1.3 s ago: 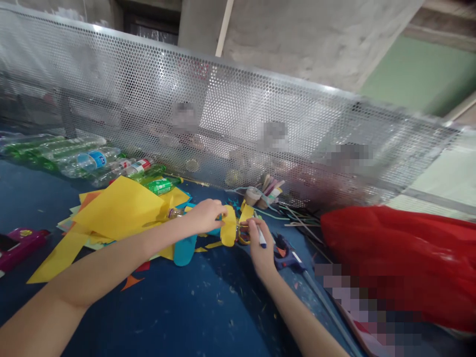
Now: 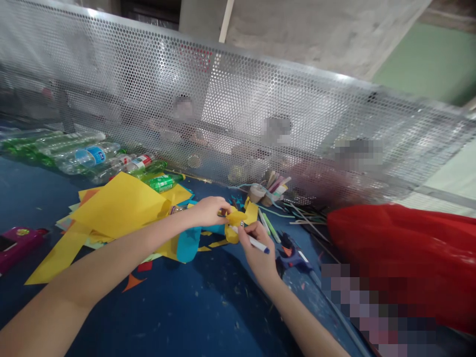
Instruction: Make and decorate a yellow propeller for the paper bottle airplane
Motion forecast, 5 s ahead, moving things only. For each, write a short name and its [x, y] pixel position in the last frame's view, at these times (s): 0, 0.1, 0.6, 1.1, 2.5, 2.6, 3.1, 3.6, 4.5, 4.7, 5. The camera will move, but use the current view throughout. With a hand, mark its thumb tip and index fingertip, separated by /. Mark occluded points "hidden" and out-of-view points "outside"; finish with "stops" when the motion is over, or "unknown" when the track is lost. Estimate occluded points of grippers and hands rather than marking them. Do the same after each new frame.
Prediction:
right hand: [239, 227]/[245, 237] [240, 227]/[246, 238] [248, 227]/[255, 240] [247, 228]/[254, 241] [242, 227]/[248, 240] [242, 225]/[248, 238] [242, 224]/[249, 236] [246, 228]/[255, 241] [243, 227]/[251, 241] [241, 227]/[247, 240] [239, 227]/[246, 239]

